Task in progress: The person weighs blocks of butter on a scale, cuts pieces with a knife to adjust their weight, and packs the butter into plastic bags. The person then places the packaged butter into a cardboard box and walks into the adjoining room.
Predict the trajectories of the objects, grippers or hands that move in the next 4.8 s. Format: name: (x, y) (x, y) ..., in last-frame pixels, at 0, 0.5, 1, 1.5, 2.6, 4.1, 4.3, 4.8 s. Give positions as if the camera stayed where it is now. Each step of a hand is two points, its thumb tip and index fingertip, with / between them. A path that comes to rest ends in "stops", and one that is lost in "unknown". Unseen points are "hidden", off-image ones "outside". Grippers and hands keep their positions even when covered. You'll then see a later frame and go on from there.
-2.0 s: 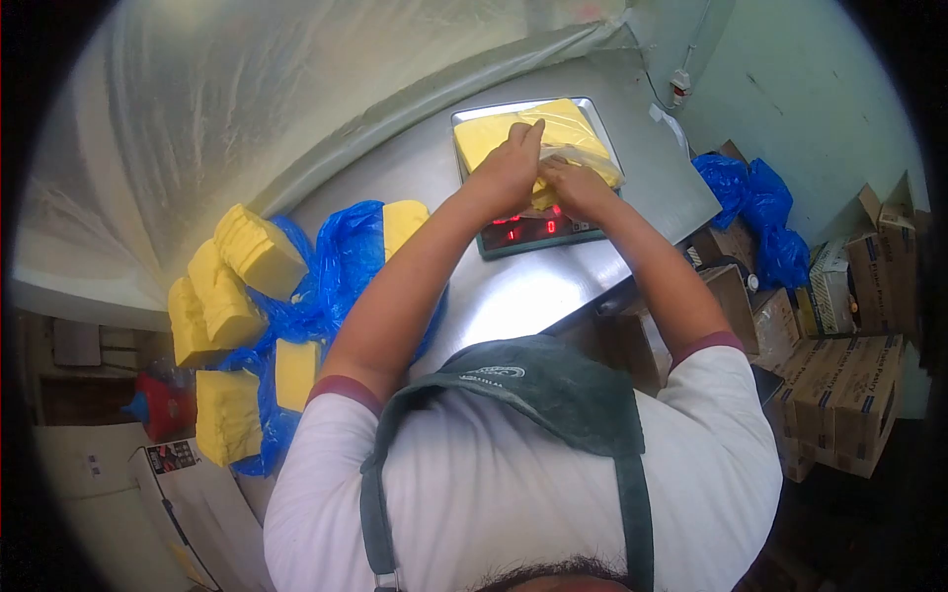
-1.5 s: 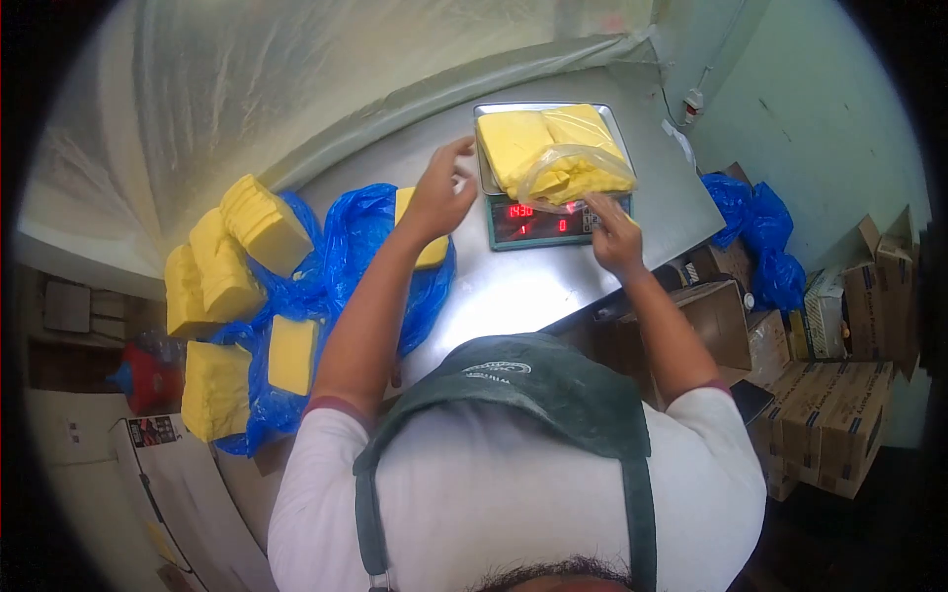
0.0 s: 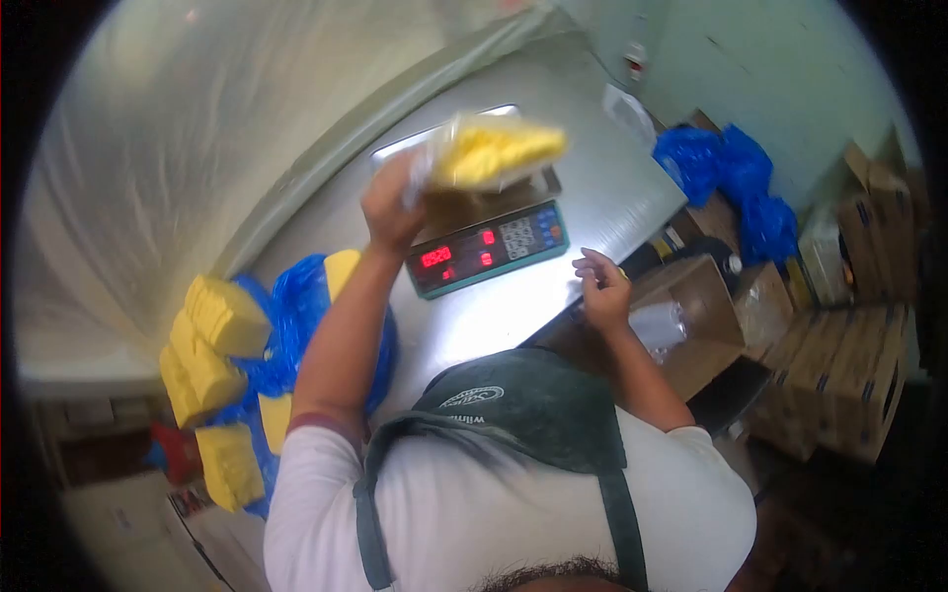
clear bag filled with butter: (489, 152) (206, 380) outside (415, 556) (394, 509) hidden hidden hidden
left hand: (416, 169)/(417, 149) (116, 478)/(112, 466) outside (413, 577)/(417, 576) (464, 521)/(468, 519) (789, 326)/(806, 297) (849, 457)/(890, 440) unknown
right hand: (585, 267)/(582, 247) (473, 291)/(458, 279) (344, 430)/(334, 429) (367, 511)/(363, 502) (405, 493)/(395, 485) (642, 516)/(648, 516) (656, 512)/(665, 512) (590, 542)/(589, 537)

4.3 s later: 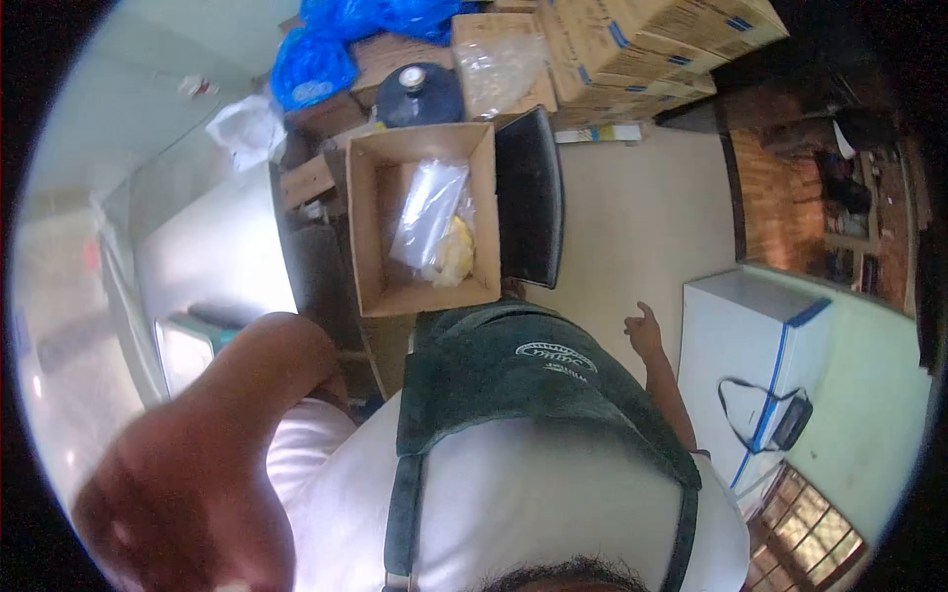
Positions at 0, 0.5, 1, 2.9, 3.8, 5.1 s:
clear plastic bag: hidden hidden hidden hidden (442, 184) (273, 450)
right hand: (625, 317)/(638, 301) (623, 374)/(620, 369) (620, 353)/(627, 343) (606, 360)/(616, 346) (588, 378)/(597, 361) (273, 437)/(233, 401)

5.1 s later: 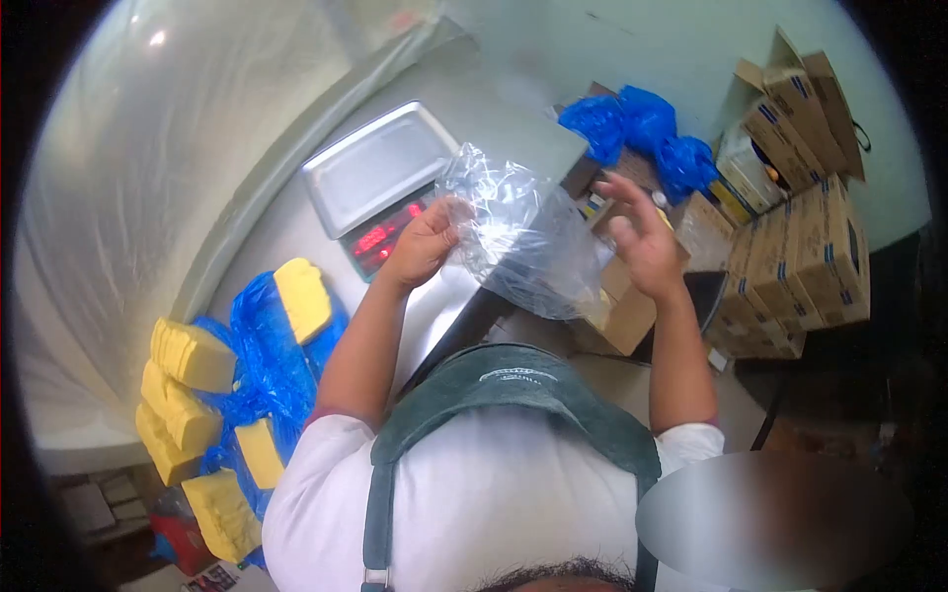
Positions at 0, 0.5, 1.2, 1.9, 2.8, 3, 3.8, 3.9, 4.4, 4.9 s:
clear plastic bag: (515, 234) (364, 129) (361, 160) (374, 148) (344, 172) stops
left hand: (461, 224)/(470, 200) (271, 171)/(286, 149) (307, 202)/(320, 189) (384, 187)/(386, 137) (338, 288)/(332, 279) (340, 415)/(335, 411) (394, 549)/(392, 546) (389, 550)/(387, 546) (376, 555)/(375, 550) (377, 552)/(376, 548)
right hand: (613, 215)/(620, 176) (394, 153)/(391, 151) (396, 145)/(394, 119) (354, 136)/(349, 103) (386, 213)/(378, 215) (278, 290)/(272, 290) (190, 377)/(183, 335) (192, 363)/(184, 331) (187, 376)/(187, 342) (198, 343)/(188, 294)

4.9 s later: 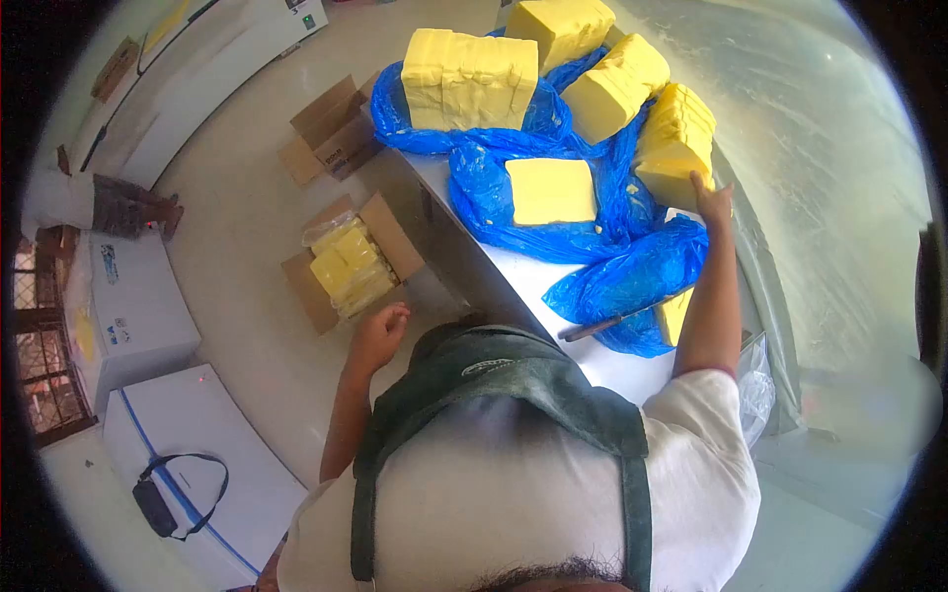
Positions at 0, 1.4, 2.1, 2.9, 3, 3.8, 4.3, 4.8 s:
clear plastic bag: (754, 388) (753, 417) (765, 424) (783, 422) (771, 430) (757, 424) (734, 418) (739, 428)
yellow butter slab: (674, 173) (715, 506) (742, 445) (780, 431) (776, 427) (779, 437) (751, 421) (761, 430)
left hand: (403, 316)/(404, 309) (746, 414)/(765, 410) (732, 455)/(756, 464) (763, 465)/(775, 464) (743, 480)/(754, 482) (712, 426)/(716, 429) (776, 410)/(775, 386) (773, 432)/(785, 413)
right hand: (688, 171)/(727, 179) (709, 532)/(717, 515) (742, 459)/(744, 445) (744, 434)/(762, 442) (745, 427)/(760, 425) (775, 459)/(779, 447) (750, 444)/(757, 420) (751, 445)/(748, 409)

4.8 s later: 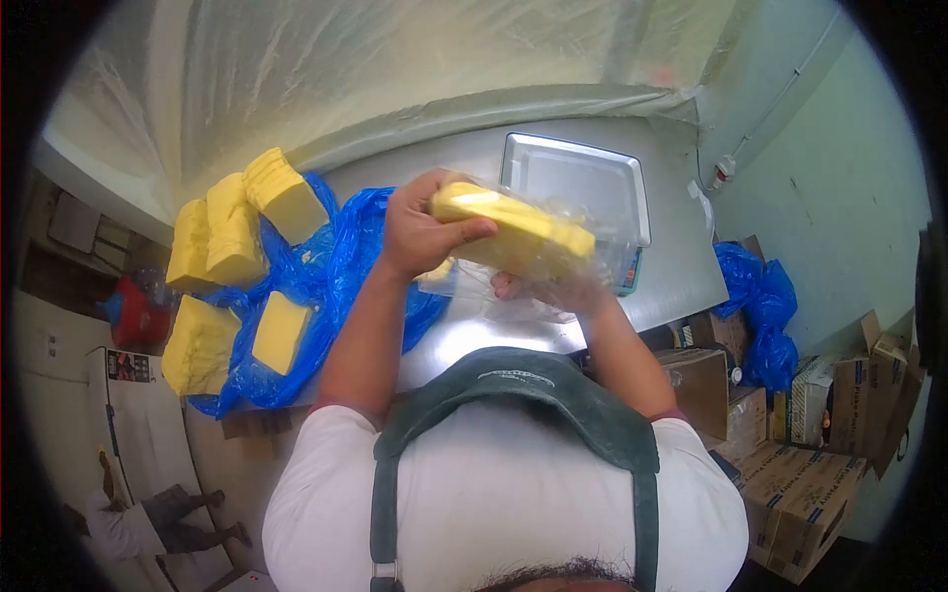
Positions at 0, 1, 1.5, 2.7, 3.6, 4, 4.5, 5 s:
clear plastic bag: (521, 252) (543, 229) (541, 235) (574, 196) (590, 170) (554, 186) stops
yellow butter slab: (514, 229) (554, 209) (539, 210) (560, 168) (595, 182) stops
left hand: (494, 224)/(479, 191) (448, 239)/(449, 247) (459, 214)/(479, 224) (572, 287)/(575, 208) (599, 205)/(550, 137) (505, 216)/(516, 197) (399, 329)/(383, 307) (299, 435)/(288, 426)
right hand: (550, 243)/(505, 227) (562, 199)/(525, 182) (549, 223)/(512, 216) (574, 164)/(570, 148) (557, 166)/(562, 143) (557, 196)/(556, 174) (487, 291)/(464, 260) (249, 224)/(251, 192)

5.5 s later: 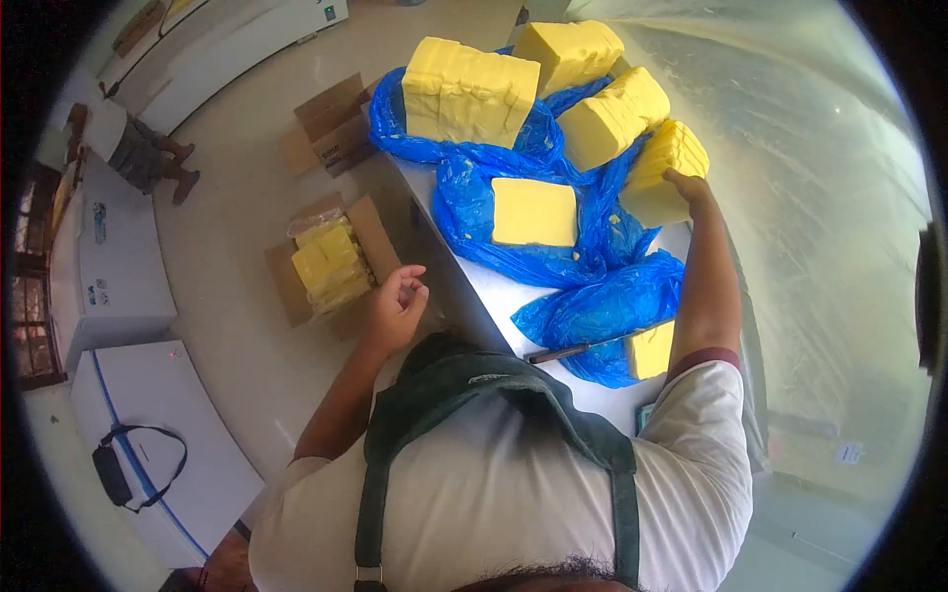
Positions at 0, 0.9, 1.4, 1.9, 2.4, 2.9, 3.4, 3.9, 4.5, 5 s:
clear plastic bag: (713, 432) (713, 432) (713, 432) (714, 441) (706, 434) (710, 427) (692, 437) (687, 430) (693, 431) (686, 429)
yellow butter slab: (656, 197) (669, 205) (753, 482) (658, 524) (717, 438) (724, 422) (707, 433) (709, 428) (712, 428) (704, 424)
left hand: (422, 289)/(420, 269) (473, 302)/(476, 286) (649, 427)/(660, 424) (706, 447)/(723, 443) (686, 469)/(711, 474) (713, 485)/(733, 472) (733, 471)/(730, 462) (728, 439)/(722, 426) (729, 442)/(732, 430) (722, 431)/(725, 427)
right hand: (662, 169)/(671, 180) (662, 236)/(664, 209) (758, 506)/(759, 490) (662, 542)/(666, 523) (710, 459)/(712, 447) (704, 440)/(715, 439) (705, 446)/(709, 442) (708, 436)/(720, 438) (707, 440)/(732, 434) (715, 434)/(723, 429)

